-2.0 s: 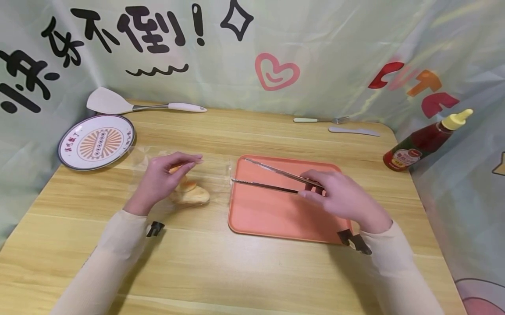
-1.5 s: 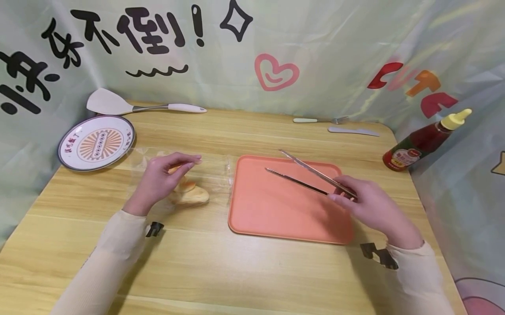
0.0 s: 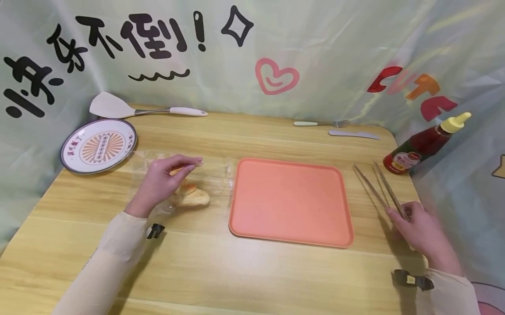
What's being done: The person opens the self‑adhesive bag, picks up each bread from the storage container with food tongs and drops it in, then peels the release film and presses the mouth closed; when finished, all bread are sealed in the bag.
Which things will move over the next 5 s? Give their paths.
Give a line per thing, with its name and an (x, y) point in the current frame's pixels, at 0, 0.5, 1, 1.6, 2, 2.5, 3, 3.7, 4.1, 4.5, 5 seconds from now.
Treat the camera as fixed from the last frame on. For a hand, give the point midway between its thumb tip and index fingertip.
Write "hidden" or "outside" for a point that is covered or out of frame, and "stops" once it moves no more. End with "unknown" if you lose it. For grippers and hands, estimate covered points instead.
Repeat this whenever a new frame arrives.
metal food tongs: (387, 199) (396, 208) (399, 212) (398, 213) (394, 216) stops
left hand: (200, 167) (200, 168) (200, 168) (200, 168) (200, 167) (201, 166) (200, 164) (199, 160) (199, 160) (197, 161) (186, 153)
right hand: (402, 210) (406, 215) (407, 221) (410, 218) (413, 209) (374, 178) (275, 194) (220, 199) (216, 194) (218, 189) (220, 175)

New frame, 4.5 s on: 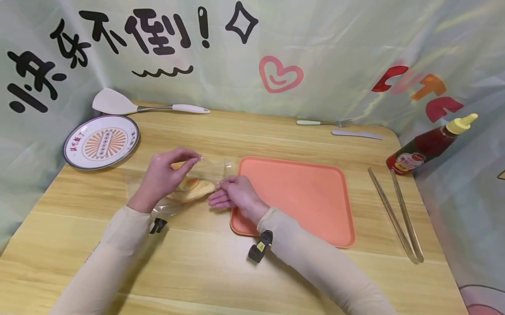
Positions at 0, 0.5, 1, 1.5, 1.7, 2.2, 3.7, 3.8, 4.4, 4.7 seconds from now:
clear plastic bag with bread inside: (194, 185) (196, 179) (209, 169) (224, 159) (229, 159) (242, 165) (279, 168) (285, 168) (289, 166) (290, 168)
left hand: (200, 159) (189, 150) (184, 145) (187, 140) (188, 137) (203, 135) (237, 139) (235, 138) (238, 141) (243, 138)
right hand: (220, 187) (222, 173) (230, 152) (240, 135) (246, 133) (266, 139) unknown

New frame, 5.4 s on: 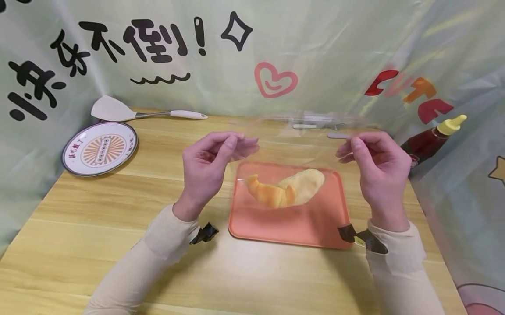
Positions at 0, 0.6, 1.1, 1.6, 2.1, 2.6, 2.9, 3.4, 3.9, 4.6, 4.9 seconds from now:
clear plastic bag with bread inside: (286, 173) (277, 172) (269, 172) (267, 185) (267, 188) (266, 189) (265, 187) (266, 182) (262, 173) (257, 168) (250, 167)
thin translucent release film strip: hidden hidden hidden hidden hidden hidden hidden (293, 113) (313, 106) (340, 103) (349, 105)
left hand: (244, 140) (250, 130) (255, 124) (264, 130) (267, 135) (269, 135) (268, 134) (267, 130) (252, 131) (230, 124) (222, 123)
right hand: (357, 141) (343, 143) (340, 128) (270, 122) (276, 122) (283, 119) (285, 117) (310, 98) (345, 88) (390, 84) (404, 89)

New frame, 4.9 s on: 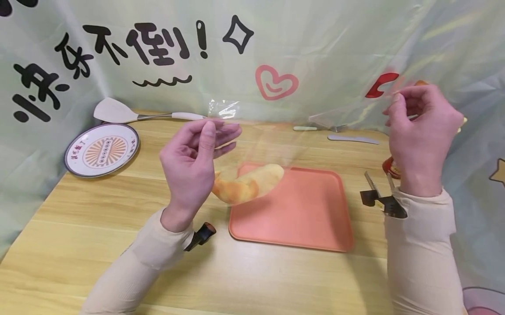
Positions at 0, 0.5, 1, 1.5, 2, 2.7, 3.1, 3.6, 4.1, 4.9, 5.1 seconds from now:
clear plastic bag with bread inside: (251, 168) (249, 168) (245, 168) (235, 169) (234, 170) (236, 169) (236, 170) (238, 169) (243, 171) (257, 176) (268, 176)
thin translucent release film strip: (349, 107) (367, 113) (373, 116) (379, 123) (347, 127) (332, 158) (331, 162) hidden hidden hidden hidden
left hand: (223, 124) (215, 122) (208, 121) (204, 121) (202, 121) (208, 123) (210, 124) (210, 121) (215, 123) (217, 131) (222, 135)
right hand: (404, 91) (427, 99) (439, 104) (426, 111) (379, 102) (369, 144) (363, 152) (361, 132) (324, 145) (324, 148) (335, 145)

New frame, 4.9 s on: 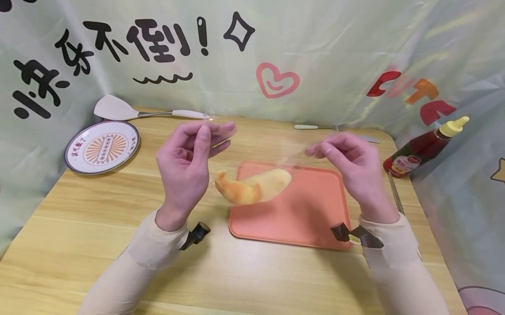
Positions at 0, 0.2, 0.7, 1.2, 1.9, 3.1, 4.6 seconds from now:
clear plastic bag with bread inside: (257, 173) (269, 174) (282, 178) (283, 182) (286, 185) (287, 182) (280, 174)
left hand: (217, 128) (223, 132) (233, 140) (235, 139) (235, 141) (238, 143) (252, 132)
right hand: (325, 147) (336, 143) (350, 145) (352, 147) (356, 149) (353, 149) (350, 148)

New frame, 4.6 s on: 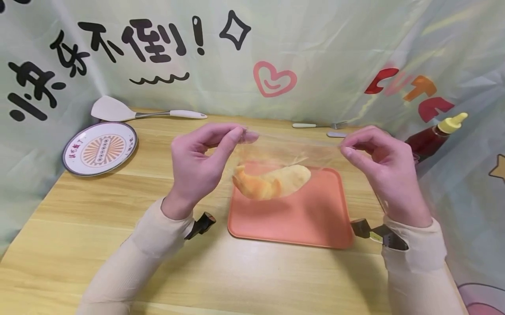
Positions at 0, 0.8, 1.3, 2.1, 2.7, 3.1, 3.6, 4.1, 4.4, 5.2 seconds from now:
clear plastic bag with bread inside: (276, 173) (261, 182) (263, 187) (260, 184) (260, 181) (261, 180) (262, 181) (263, 179) (265, 176) (262, 169)
left hand: (247, 132) (263, 138) (261, 140) (244, 135) (236, 133) (233, 133) (229, 134) (223, 131) (219, 130) (202, 129)
right hand: (347, 146) (274, 144) (279, 149) (299, 153) (308, 153) (316, 152) (321, 154) (329, 156) (330, 150) (320, 143)

